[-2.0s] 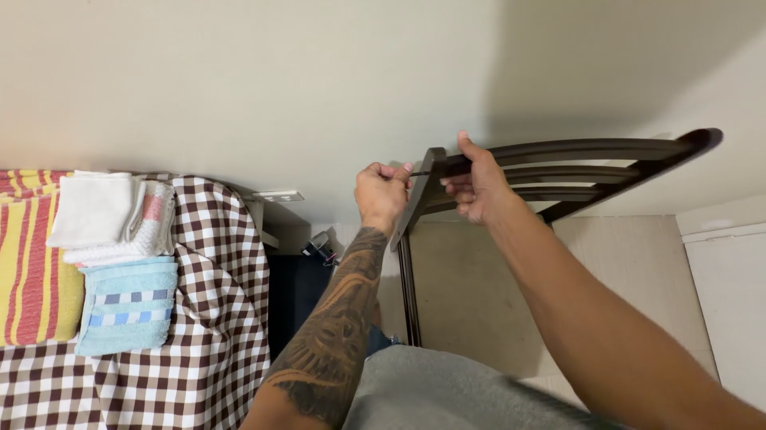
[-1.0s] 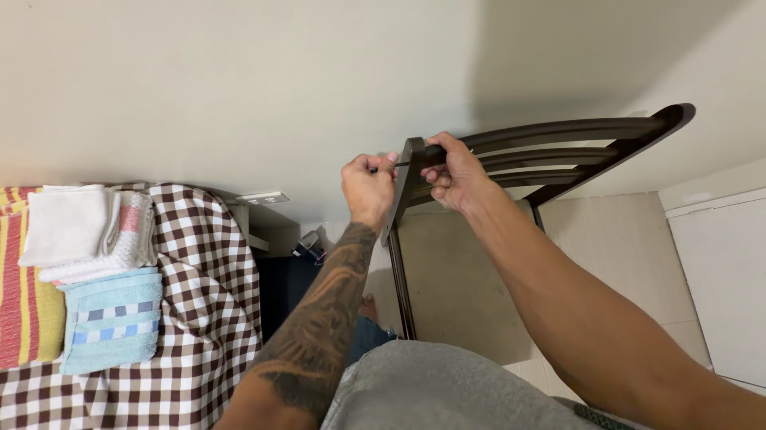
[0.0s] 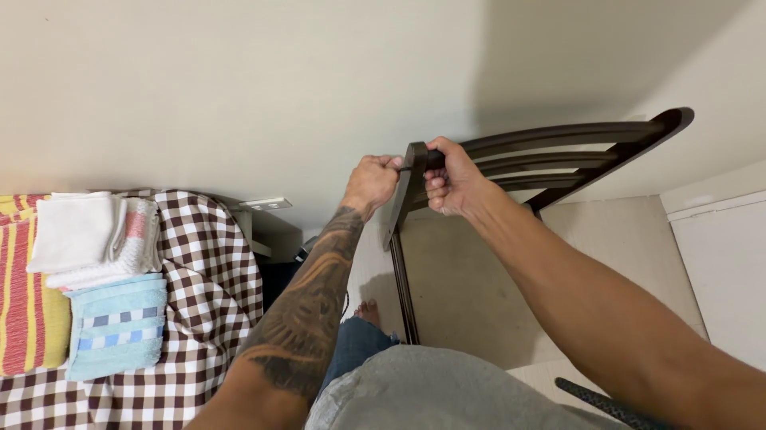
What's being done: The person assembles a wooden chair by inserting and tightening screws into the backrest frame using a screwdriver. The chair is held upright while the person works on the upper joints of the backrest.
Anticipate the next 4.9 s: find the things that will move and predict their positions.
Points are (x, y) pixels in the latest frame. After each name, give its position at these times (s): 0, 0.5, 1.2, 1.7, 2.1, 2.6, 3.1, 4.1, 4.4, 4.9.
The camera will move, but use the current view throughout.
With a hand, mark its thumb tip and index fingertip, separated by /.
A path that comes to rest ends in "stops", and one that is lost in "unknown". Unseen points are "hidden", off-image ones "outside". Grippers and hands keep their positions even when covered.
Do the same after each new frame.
dark wooden chair: (493, 217) (498, 219) (502, 226) (521, 216) (525, 214) (497, 221) (486, 223) (497, 213) stops
silver hex key: hidden hidden (613, 202) (620, 152) (608, 202) (447, 203) (389, 207) (397, 171) stops
left hand: (399, 161)/(401, 169) (397, 161)/(397, 169) (379, 148)/(370, 165) (411, 191)/(382, 191) (400, 184)/(380, 185) (378, 167)/(377, 169) (393, 214)/(391, 211) (395, 164)/(390, 174) (401, 165)/(396, 177) (402, 167)/(398, 175)
right hand: (428, 146)/(437, 173) (426, 147)/(437, 173) (636, 199)/(613, 190) (623, 150)/(615, 142) (610, 192)/(611, 198) (425, 202)/(413, 207) (398, 193)/(401, 195) (435, 147)/(435, 158) stops

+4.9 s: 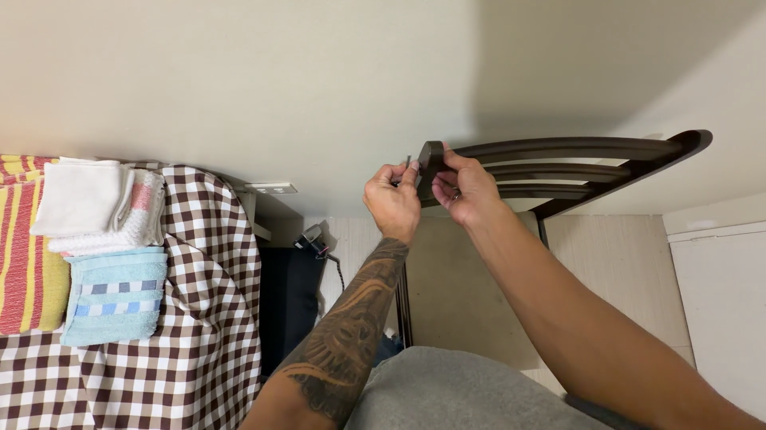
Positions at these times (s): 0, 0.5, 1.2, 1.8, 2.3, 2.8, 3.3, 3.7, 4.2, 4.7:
silver hex key: (409, 164) (410, 171) (411, 165) (417, 188) (411, 163) (410, 157) (413, 176) (408, 169) (415, 165) (401, 186)
left hand: (412, 162)/(407, 171) (405, 171)/(408, 163) (407, 166)/(406, 158) (414, 168)/(422, 167) (411, 168)/(404, 166) (408, 155)/(406, 152) (412, 181)/(414, 181) (403, 175)/(406, 175) (408, 181)/(400, 182) (408, 173)/(404, 172)

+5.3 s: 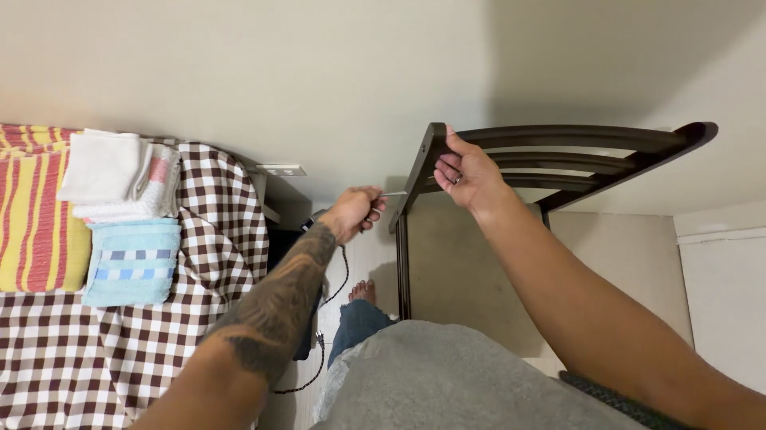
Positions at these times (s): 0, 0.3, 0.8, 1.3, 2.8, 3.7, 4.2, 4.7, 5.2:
dark wooden chair: (505, 210) (489, 209) (489, 209) (489, 209) (489, 209) (490, 203) (494, 204) stops
silver hex key: (394, 193) (399, 210) (418, 212) (441, 205) stops
black screw: hidden (380, 222) (391, 216) (376, 221) (413, 186) (410, 186) (413, 185) stops
left hand: (377, 188)/(383, 200) (381, 199)/(388, 209) (383, 207)/(388, 202) (369, 205)/(369, 211) (403, 179)/(398, 185) (408, 184)/(406, 182) (402, 174)/(401, 186) (404, 176)/(404, 187) (406, 180)/(407, 180)
right hand: (452, 133)/(448, 140) (411, 207)/(402, 201) (420, 224)/(417, 213) (442, 188)/(434, 192) (440, 171)/(436, 191) (438, 174)/(435, 193) (441, 174)/(437, 191) (442, 173)/(438, 191) (447, 173)/(444, 193)

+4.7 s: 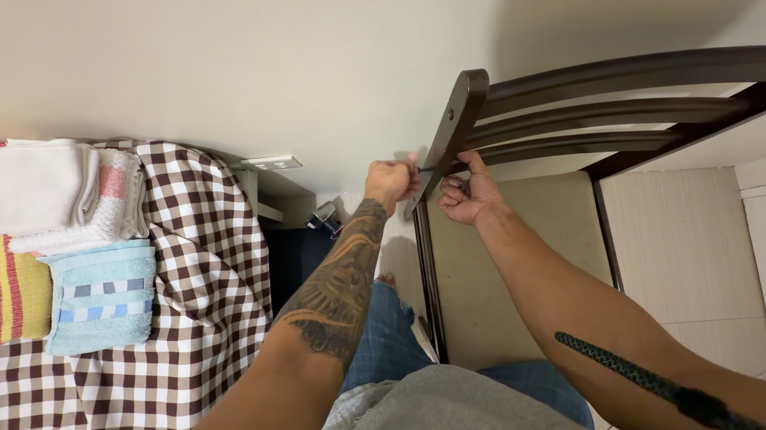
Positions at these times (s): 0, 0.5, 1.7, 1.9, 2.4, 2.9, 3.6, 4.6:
left hand: (413, 159)/(414, 173) (416, 164)/(417, 164) (420, 164)/(423, 161) (421, 162)/(424, 160) (420, 160)/(414, 166) (423, 157)/(424, 163) (422, 160)/(421, 160) (418, 159)/(416, 166)
right hand: (458, 152)/(455, 174) (464, 152)/(462, 176) (471, 142)/(465, 158) (485, 138)/(476, 154) (471, 139)/(472, 145) (475, 135)/(471, 143) (476, 137)/(472, 141) (474, 139)/(468, 146)

